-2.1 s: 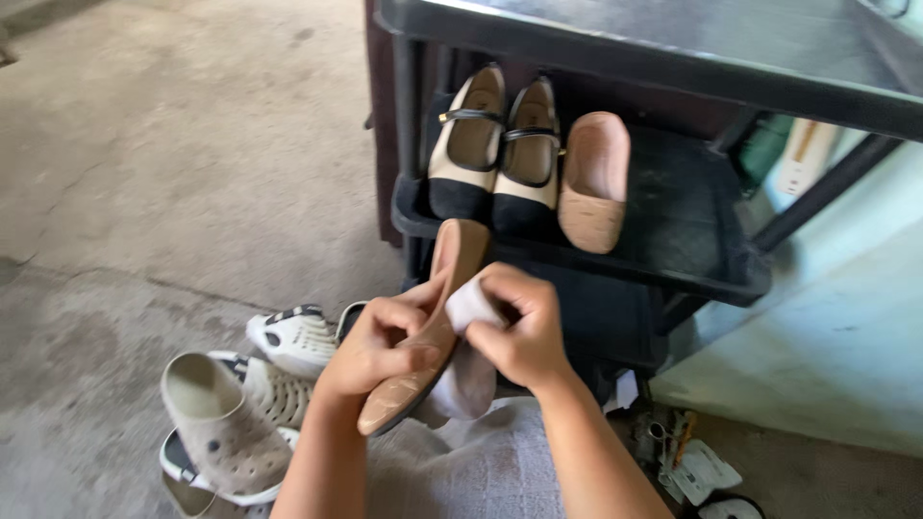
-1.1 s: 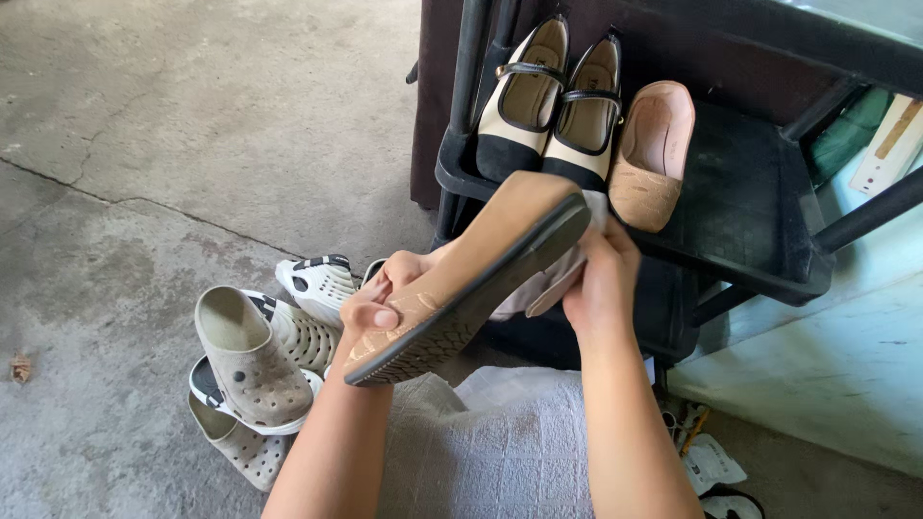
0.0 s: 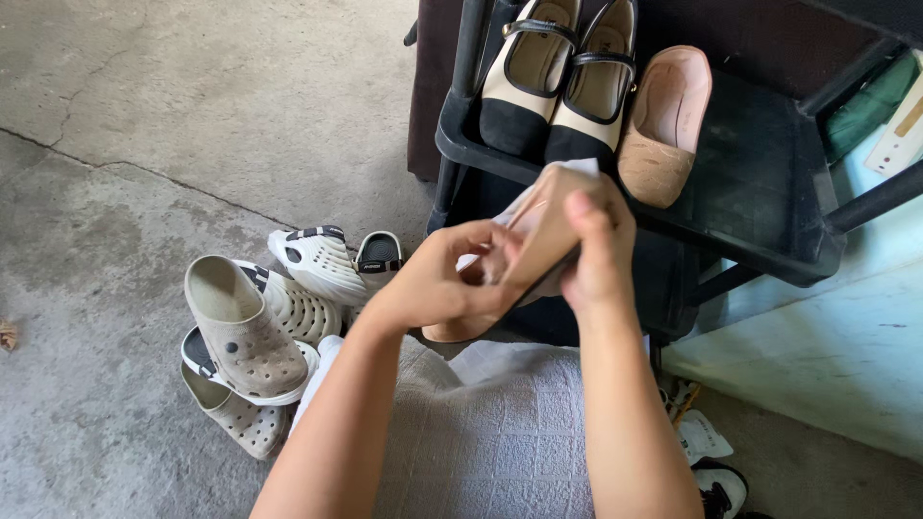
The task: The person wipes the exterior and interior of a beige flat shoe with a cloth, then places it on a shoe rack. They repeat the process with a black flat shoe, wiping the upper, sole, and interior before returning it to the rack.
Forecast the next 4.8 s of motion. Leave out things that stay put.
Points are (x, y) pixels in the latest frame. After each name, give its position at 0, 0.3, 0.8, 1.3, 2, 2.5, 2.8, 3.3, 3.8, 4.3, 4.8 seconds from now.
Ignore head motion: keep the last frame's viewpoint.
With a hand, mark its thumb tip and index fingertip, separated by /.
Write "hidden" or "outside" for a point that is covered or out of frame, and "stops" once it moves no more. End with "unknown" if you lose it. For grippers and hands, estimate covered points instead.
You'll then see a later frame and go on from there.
beige flat shoe: (522, 252) (504, 223) (469, 217) (480, 236) (477, 243) (472, 242) (463, 229) (433, 240) (437, 242) (442, 245) (444, 249)
pale grey wiping cloth: (545, 195) (547, 227) (498, 242) (508, 240) (501, 243) (507, 256) (520, 275) (458, 267) (458, 266) (458, 284) (464, 285)
left hand: (518, 298)/(510, 269) (505, 256)/(505, 232) (483, 260)/(475, 226) (491, 273)/(488, 238) (495, 272)/(497, 242) (486, 276)/(482, 255) (451, 213)/(463, 221) (416, 182)/(419, 227) (410, 186)/(408, 239) (420, 192)/(419, 241) (423, 194)/(420, 240)
right hand: (577, 203)/(568, 176) (556, 195)/(557, 172) (514, 235)/(500, 225) (531, 237)/(506, 221) (529, 239)/(501, 223) (544, 266)/(510, 256) (554, 232)/(538, 220) (483, 268)/(461, 251) (475, 255)/(459, 242) (481, 244)/(470, 228) (493, 237)/(478, 217)

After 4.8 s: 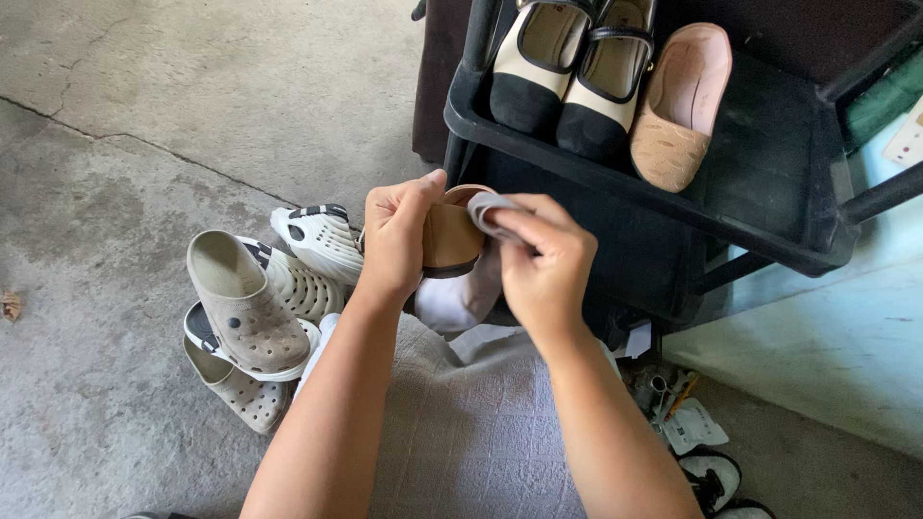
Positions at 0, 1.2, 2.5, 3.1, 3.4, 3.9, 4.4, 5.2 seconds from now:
pale grey wiping cloth: (473, 271) (475, 274) (483, 271) (490, 255) (526, 242) (458, 280) (494, 260) (475, 287)
left hand: (432, 177)/(428, 225) (431, 181)/(426, 227) (432, 182)/(424, 228) (408, 185)/(431, 205) (409, 189)/(434, 205) (405, 188)/(425, 205) (404, 197)/(428, 215) (422, 205)/(409, 247)
right hand: (503, 222)/(489, 201) (507, 228)/(495, 206) (506, 231)/(495, 208) (519, 215)/(516, 191) (549, 188)/(558, 175) (483, 252)/(474, 236) (533, 208)/(535, 190) (489, 261)/(476, 251)

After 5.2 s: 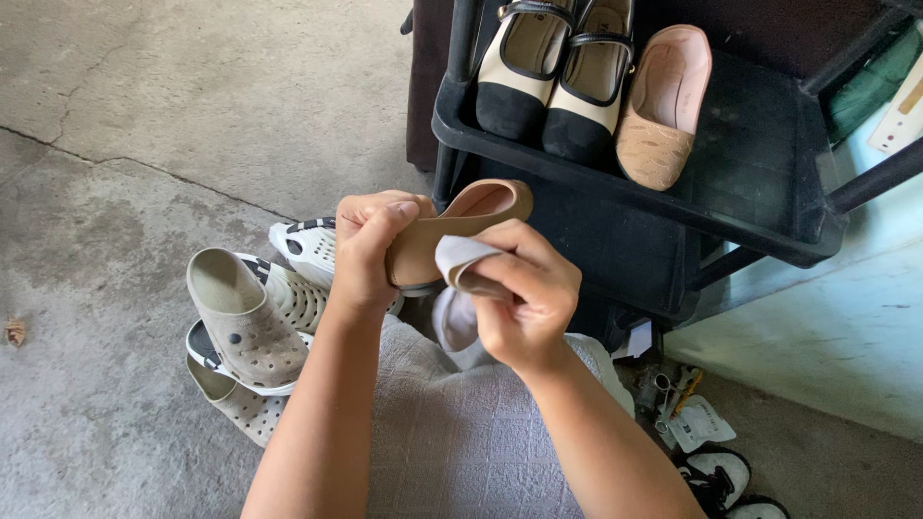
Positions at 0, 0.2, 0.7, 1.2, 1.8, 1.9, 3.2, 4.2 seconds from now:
beige flat shoe: (450, 231) (445, 239) (451, 235) (452, 233) (444, 227) (444, 227) (469, 250) (727, 324)
pale grey wiping cloth: (461, 288) (469, 277) (517, 245) (448, 292) (505, 254) (512, 249) (488, 301) (532, 225)
left hand: (408, 211)/(398, 252) (410, 212)/(398, 254) (393, 209)/(387, 251) (400, 207)/(385, 248) (358, 203)/(383, 204) (355, 200)/(376, 202) (428, 208)/(447, 211) (510, 384)/(518, 311)
right hand: (475, 263)/(461, 253) (498, 242)/(489, 227) (543, 198)/(547, 189) (460, 277)/(445, 270) (537, 198)/(546, 190) (544, 194)/(553, 185) (533, 233)/(519, 223) (541, 213)/(531, 218)

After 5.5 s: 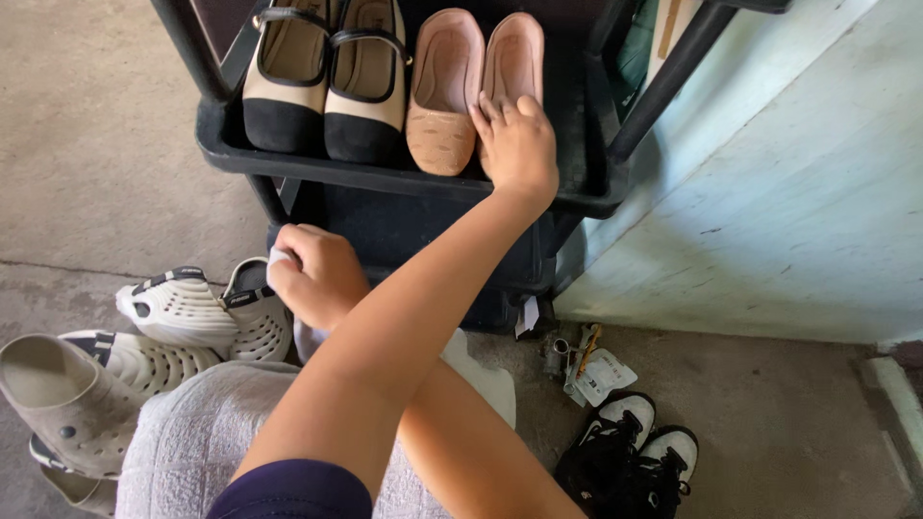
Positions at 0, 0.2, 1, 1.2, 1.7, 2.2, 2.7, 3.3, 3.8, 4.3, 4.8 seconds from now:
beige flat shoe: (513, 79) (513, 83) (351, 188) stops
pale grey wiping cloth: (284, 264) (294, 284) (273, 329) (269, 328) (329, 289) (303, 273) (252, 286) (225, 291) (210, 298) (202, 298) (203, 300)
black flat shoe with bow: hidden hidden hidden hidden hidden hidden hidden (101, 421) (101, 421) (101, 421) (115, 393)
beige perforated clog: (72, 404) (72, 404) (72, 404) (72, 404) (72, 404) (72, 404) (72, 404) outside outside stops
left hand: (524, 143)/(522, 119) (560, 152)/(521, 117) (158, 349)/(147, 324) (74, 422)/(65, 402) (84, 500)/(79, 488) (95, 510)/(88, 503) (137, 443)/(152, 440) (8, 496)/outside (194, 390)/(199, 376) (231, 395)/(222, 375) (195, 402)/(165, 384)
right hand: (282, 261)/(283, 261) (290, 259)/(289, 258) (286, 287)/(278, 273) (287, 289)/(282, 276) (353, 248)/(347, 231) (319, 227)/(310, 207) (268, 237)/(257, 222) (233, 241)/(227, 230) (219, 249)/(212, 236) (212, 251)/(204, 232) (213, 254)/(203, 234)

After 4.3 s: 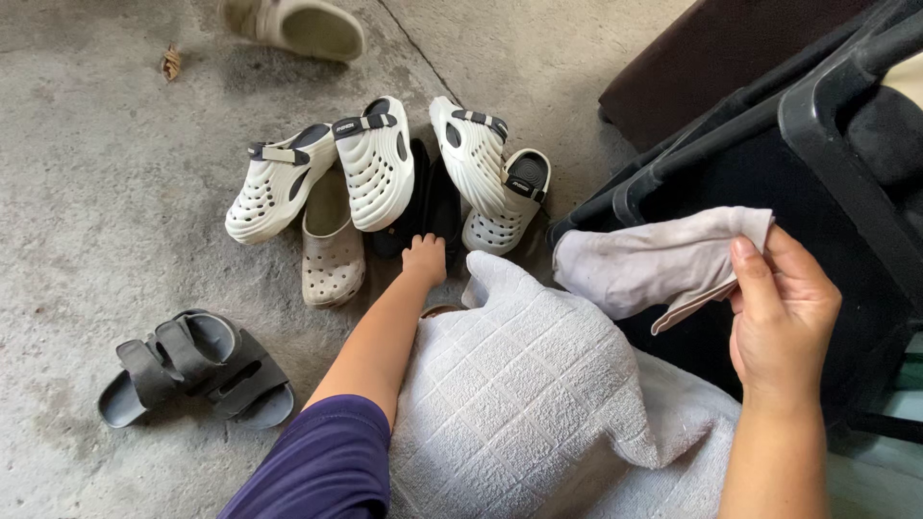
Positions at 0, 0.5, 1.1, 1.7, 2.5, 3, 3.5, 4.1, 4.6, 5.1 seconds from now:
pale grey wiping cloth: (660, 262) (657, 263) (671, 256) (749, 245) (792, 314) (890, 289) (881, 280) (784, 263) (811, 265) (778, 254)
black flat shoe with bow: (392, 235) (408, 216) (408, 251) (458, 234) outside outside (908, 288) (830, 272) (813, 272) (821, 267)
left hand: (436, 268)/(438, 246) (410, 251)/(401, 218) (418, 266)/(414, 250) (417, 193)/(429, 204) outside (809, 148)/(922, 212) (837, 153)/(865, 187) (816, 149)/(792, 182) (830, 167)/(790, 181) (800, 146)/(776, 190)
right hand: (740, 245)/(741, 218) (735, 246)/(735, 217) (753, 236)/(754, 208) (767, 258)/(851, 190) (790, 282)/(828, 255) (837, 285)/outside (829, 284)/outside (764, 285)/(822, 231) (772, 287)/(848, 231) (752, 288)/(796, 231)

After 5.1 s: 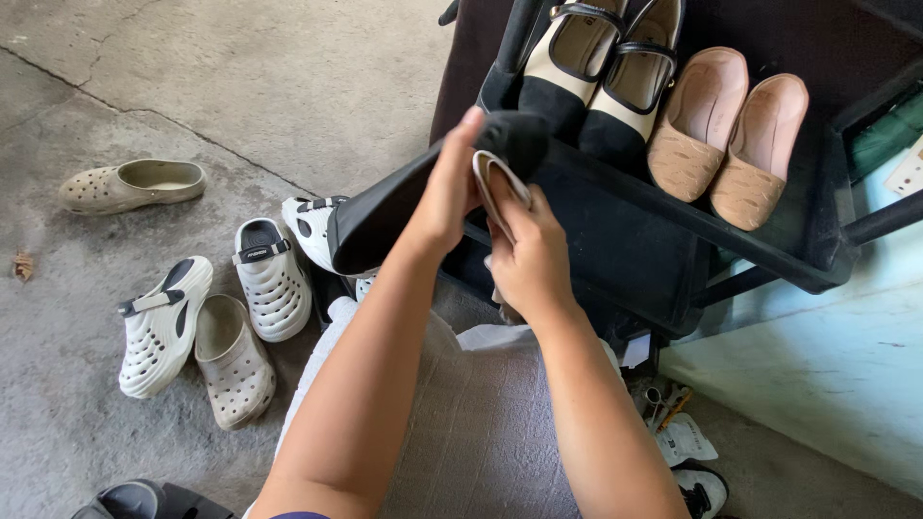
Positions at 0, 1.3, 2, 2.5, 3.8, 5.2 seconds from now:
pale grey wiping cloth: (495, 187) (551, 176) (538, 195) (560, 186) (532, 187) (524, 210)
black flat shoe with bow: (428, 185) (427, 179) (424, 188) (428, 184) (436, 203) (432, 172)
left hand: (464, 116)/(502, 146) (518, 202)/(511, 205) (510, 206)/(512, 200) (520, 192)/(511, 192) (515, 194)/(521, 179) (508, 179)/(500, 172)
right hand: (497, 217)/(492, 168) (543, 200)/(551, 147) (553, 222)/(528, 183) (552, 197)/(563, 149) (534, 218)/(529, 171) (532, 207)/(528, 173)

